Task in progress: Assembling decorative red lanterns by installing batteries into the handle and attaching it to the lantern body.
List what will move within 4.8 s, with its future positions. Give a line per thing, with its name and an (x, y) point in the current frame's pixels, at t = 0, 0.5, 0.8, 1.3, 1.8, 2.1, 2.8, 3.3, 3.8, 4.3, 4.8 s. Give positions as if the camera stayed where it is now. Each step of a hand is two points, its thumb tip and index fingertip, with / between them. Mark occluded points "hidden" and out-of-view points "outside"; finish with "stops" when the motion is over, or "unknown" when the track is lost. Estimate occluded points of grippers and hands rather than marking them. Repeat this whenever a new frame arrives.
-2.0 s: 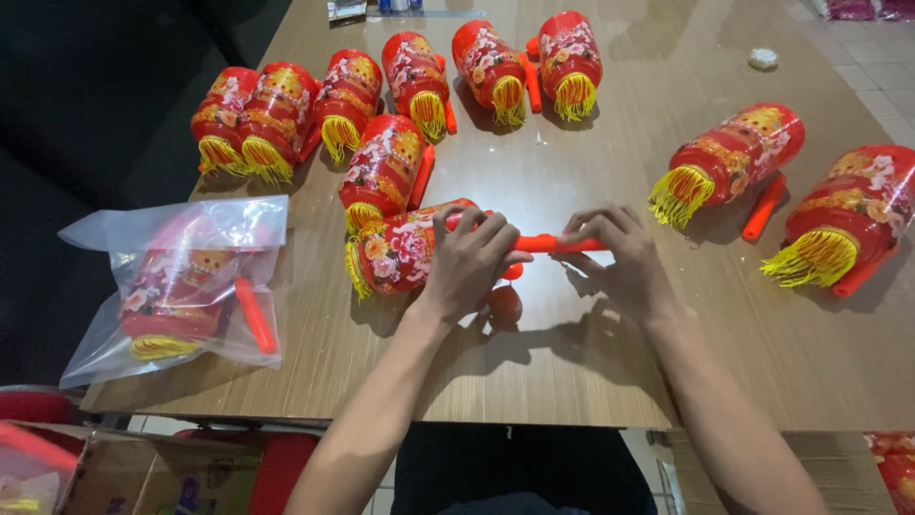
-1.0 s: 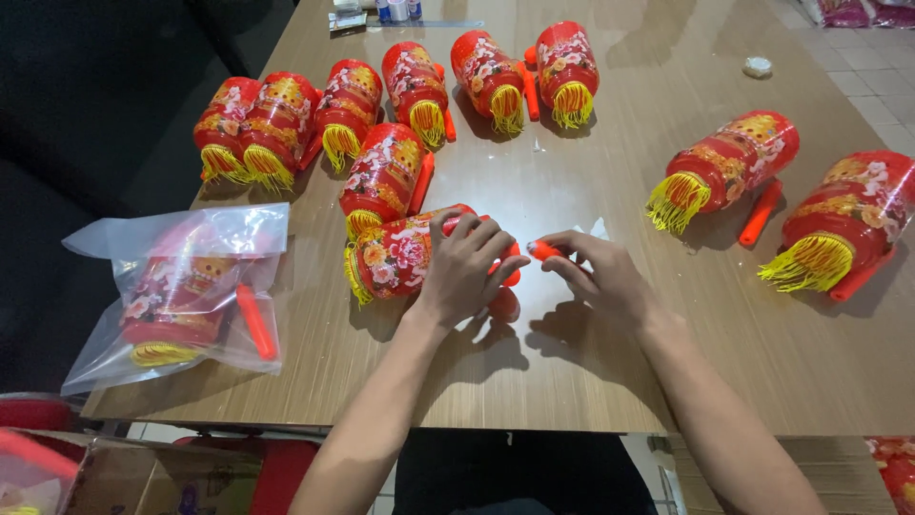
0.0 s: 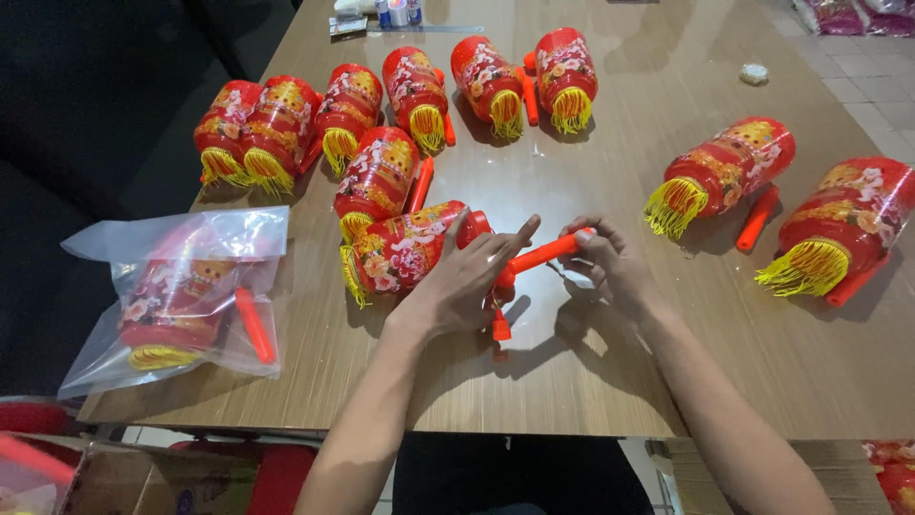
red tube handle: (546, 253) (521, 254) (492, 231) (504, 242) (507, 244) (505, 245) (522, 245) (594, 245) (592, 236) (574, 250) (574, 259)
red wired handle cap: (500, 326) (500, 326) (500, 326) (500, 326) (500, 326) (500, 326) (500, 326) (548, 323) (546, 279) (516, 250) (519, 253)
blue and white battery: hidden hidden (564, 233) (579, 307) stops
blue and white battery: hidden hidden hidden (606, 294) (626, 283) (625, 281) (603, 317) stops
left hand: (490, 310)/(534, 225) (515, 266)/(512, 237) (486, 242)/(470, 214) (507, 254)/(494, 228) (507, 251)/(495, 233) (508, 251)/(495, 233) (514, 258)/(502, 246) (553, 306)/(550, 254) (524, 290)/(541, 265) (530, 259)/(525, 236) (523, 257)/(530, 237)
right hand: (580, 233)/(572, 227) (553, 249)/(532, 251) (565, 236)/(554, 229) (566, 314)/(565, 297) (596, 300)/(601, 299) (602, 298)/(579, 290) (596, 282)/(596, 279) (587, 255)/(578, 239) (587, 240)/(586, 221) (574, 257)/(577, 236) (566, 264)/(570, 250)

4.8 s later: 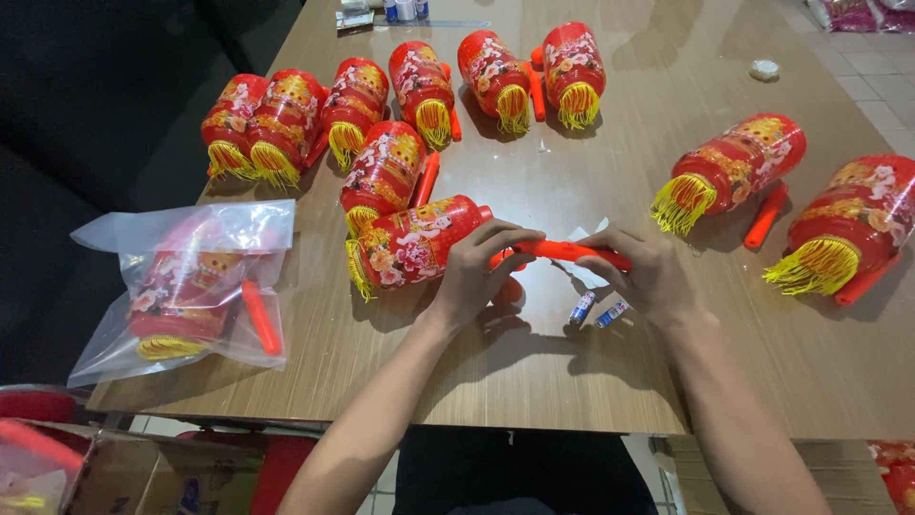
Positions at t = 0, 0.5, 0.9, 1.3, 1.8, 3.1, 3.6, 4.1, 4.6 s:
red floral lantern with yellow tassel: (417, 242) (417, 242) (417, 242) (417, 242) (417, 242) (417, 242) (430, 238) (591, 141) (591, 134)
red tube handle: (583, 255) (581, 249) (582, 249) (584, 252) (580, 246) (574, 250) (611, 205) (636, 161) (602, 174)
red wired handle cap: (528, 248) (521, 242) (521, 242) (526, 246) (521, 238) (519, 244) (571, 189) hidden hidden
left hand: (532, 251)/(539, 231) (530, 254)/(535, 229) (530, 252)/(536, 230) (533, 254)/(542, 235) (528, 246)/(531, 226) (529, 254)/(531, 232) (430, 290)/(443, 207) (604, 134)/(554, 115) (609, 156)/(570, 118)
right hand: (574, 259)/(579, 246) (576, 259)/(582, 233) (572, 261)/(581, 232) (576, 256)/(574, 231) (577, 261)/(587, 224) (584, 255)/(587, 255) (641, 209)/(621, 228) (625, 177)/(640, 172) (579, 162)/(609, 158)

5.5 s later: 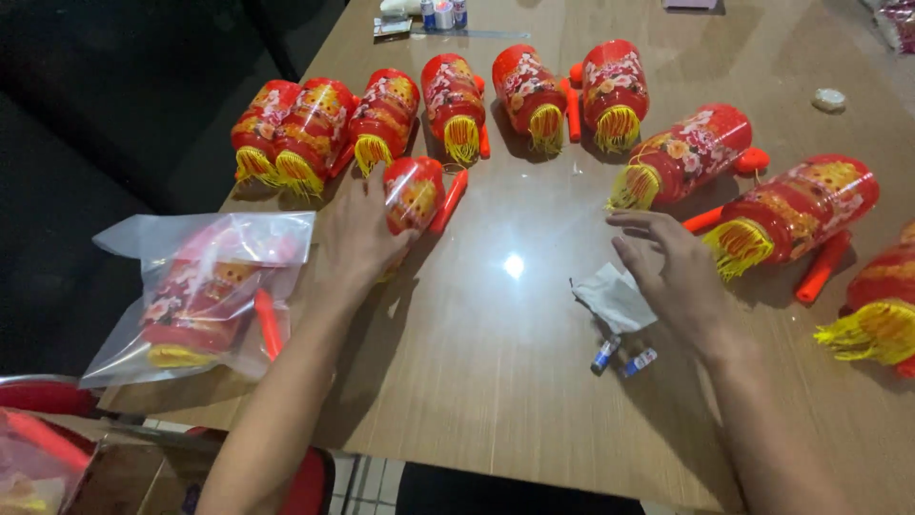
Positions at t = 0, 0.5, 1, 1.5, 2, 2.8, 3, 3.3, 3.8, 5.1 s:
white tissue: (613, 298) (637, 238) (539, 286) (616, 272) (627, 284) (608, 278) (607, 294) (583, 344) (523, 383) (565, 237)
red floral lantern with yellow tassel: (403, 203) (410, 228) (511, 283) (544, 306) (553, 324) (563, 332) (556, 343) (535, 304) (514, 293) (522, 206)
red tube handle: (449, 202) (485, 224) hidden hidden hidden hidden hidden hidden hidden (464, 207)
left hand: (416, 232)/(378, 161) (444, 265)/(384, 198) (532, 328)/(486, 245) (512, 336)/(518, 283) (510, 349)/(531, 306) (560, 372)/(506, 275) (555, 383)/(517, 280) (482, 326)/(518, 298) (455, 295)/(503, 292) (490, 215)/(478, 195)
right hand: (607, 241)/(609, 224) (647, 238)/(660, 204) (554, 293)/(562, 227) (608, 288)/(597, 254) (586, 322)/(584, 266) (615, 286)/(591, 234) (626, 293)/(601, 234) (585, 340)/(587, 274) (523, 403)/(515, 368) (577, 237)/(572, 208)

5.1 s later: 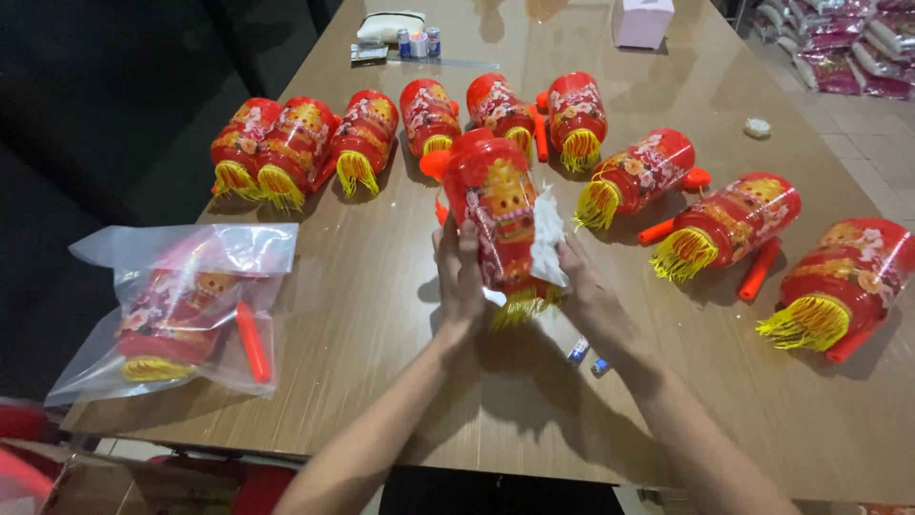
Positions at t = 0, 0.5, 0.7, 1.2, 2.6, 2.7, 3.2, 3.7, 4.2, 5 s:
white tissue: (545, 243) (595, 233) (615, 247) (609, 254) (583, 264) (560, 271) (549, 257) (533, 270) (568, 251) (578, 210)
red floral lantern with yellow tassel: (497, 217) (542, 290) (553, 304) (552, 288) (519, 279) (499, 260) (471, 232) (465, 227) (491, 241) (522, 270)
red tube handle: (442, 213) (475, 262) hidden hidden hidden hidden hidden hidden hidden hidden
left hand: (469, 221)/(456, 200) (538, 295)/(530, 238) (552, 334)/(541, 241) (552, 339)/(544, 242) (486, 266)/(516, 252) (464, 250)/(501, 245) (428, 228)/(469, 228) (428, 225)/(453, 215) (443, 234)/(483, 224) (514, 279)/(516, 235)
right hand: (557, 243)/(550, 213) (569, 260)/(575, 200) (614, 257)/(605, 196) (616, 261)/(588, 228) (564, 281)/(519, 299) (554, 311)/(527, 272) (552, 277)/(567, 233) (524, 296)/(533, 275) (574, 270)/(576, 258) (587, 292)/(554, 226)

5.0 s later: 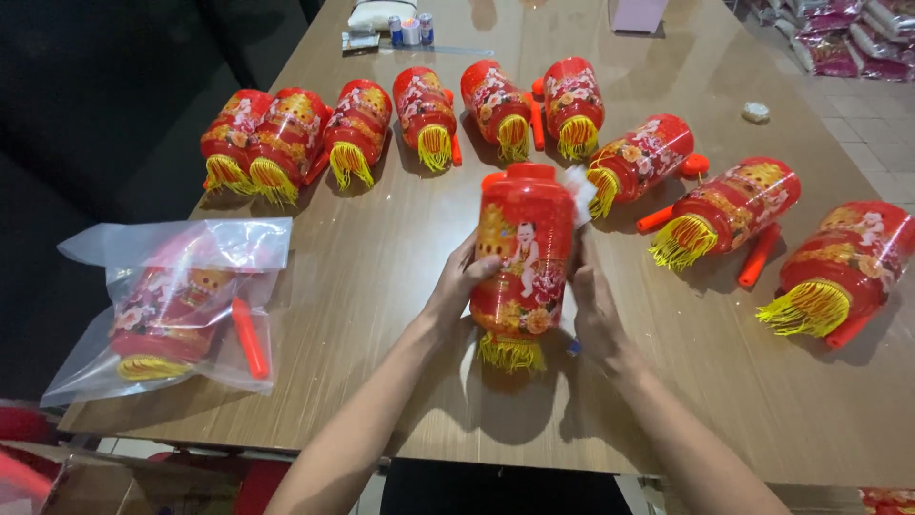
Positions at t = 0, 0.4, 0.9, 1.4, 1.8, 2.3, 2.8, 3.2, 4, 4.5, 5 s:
white tissue: (579, 195) (543, 239) (599, 222) (610, 228) (605, 235) (616, 228) (563, 236) (583, 239) (571, 274) (556, 267) (574, 249)
red floral lantern with yellow tassel: (522, 257) (461, 241) (497, 267) (493, 265) (498, 275) (495, 263) (470, 234) (440, 279) (398, 269) (387, 273) (421, 216)
red tube handle: hidden hidden (570, 290) (564, 287) (562, 290) (560, 294) (558, 298) (589, 254) (582, 281) (571, 282) (586, 306)
left hand: (514, 267)/(516, 222) (448, 233)/(462, 201) (472, 241)/(512, 226) (477, 240)/(513, 235) (429, 273)/(457, 259) (404, 305)/(426, 278) (426, 271)/(440, 225) (421, 283)/(428, 225) (386, 296)/(395, 230) (476, 285)/(479, 234) (551, 269)/(545, 259)
right hand: (588, 279)/(554, 212) (560, 250)/(546, 243) (613, 231)/(572, 206) (588, 222)/(572, 222) (581, 246)/(576, 220) (588, 227)/(591, 216) (567, 240)/(551, 249) (554, 248)/(567, 242) (558, 279)/(560, 255) (558, 275)/(545, 255) (548, 260)/(566, 256)

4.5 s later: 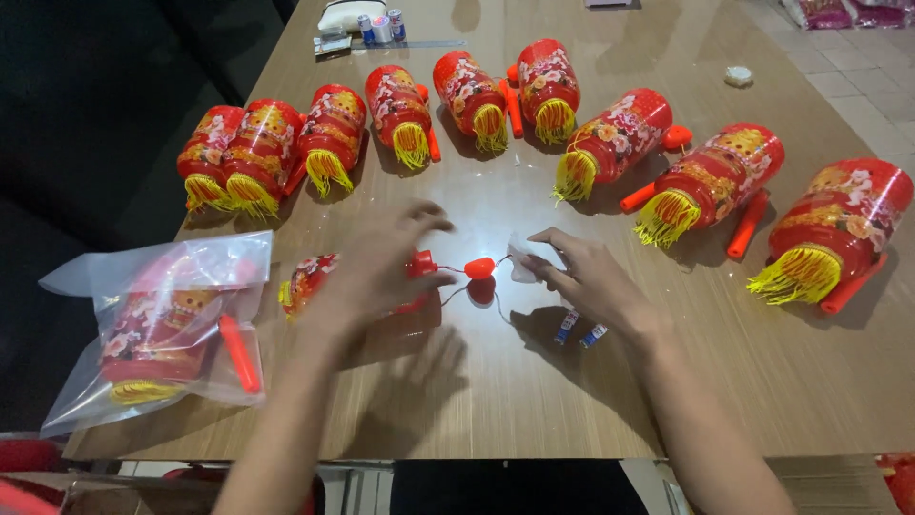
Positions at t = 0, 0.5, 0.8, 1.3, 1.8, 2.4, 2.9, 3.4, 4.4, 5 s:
white tissue: (530, 259) (545, 239) (554, 233) (537, 263) (556, 263) (561, 266) (554, 270) (608, 229) (572, 287) (572, 287)
red floral lantern with yellow tassel: (350, 283) (379, 223) stops
red tube handle: (550, 272) (566, 295) (549, 275) (525, 257) (531, 253) (529, 256) (523, 262) (530, 238) (528, 243) (535, 267)
left hand: (452, 284)/(451, 232) (529, 261)/(520, 251) (523, 259)/(522, 243) (505, 261)/(498, 252) (483, 247)/(476, 264) (487, 251)/(476, 265) (493, 261)/(483, 269) (480, 251)/(474, 261) (484, 256)/(478, 243) (505, 280)/(498, 266)
right hand: (536, 266)/(522, 246) (522, 252)/(542, 246) (534, 234)/(536, 240) (562, 259)/(515, 252) (548, 262)/(544, 241) (545, 266)/(539, 249) (531, 266)/(527, 254) (596, 218)/(596, 201) (599, 205)/(589, 196) (553, 247)/(549, 274)

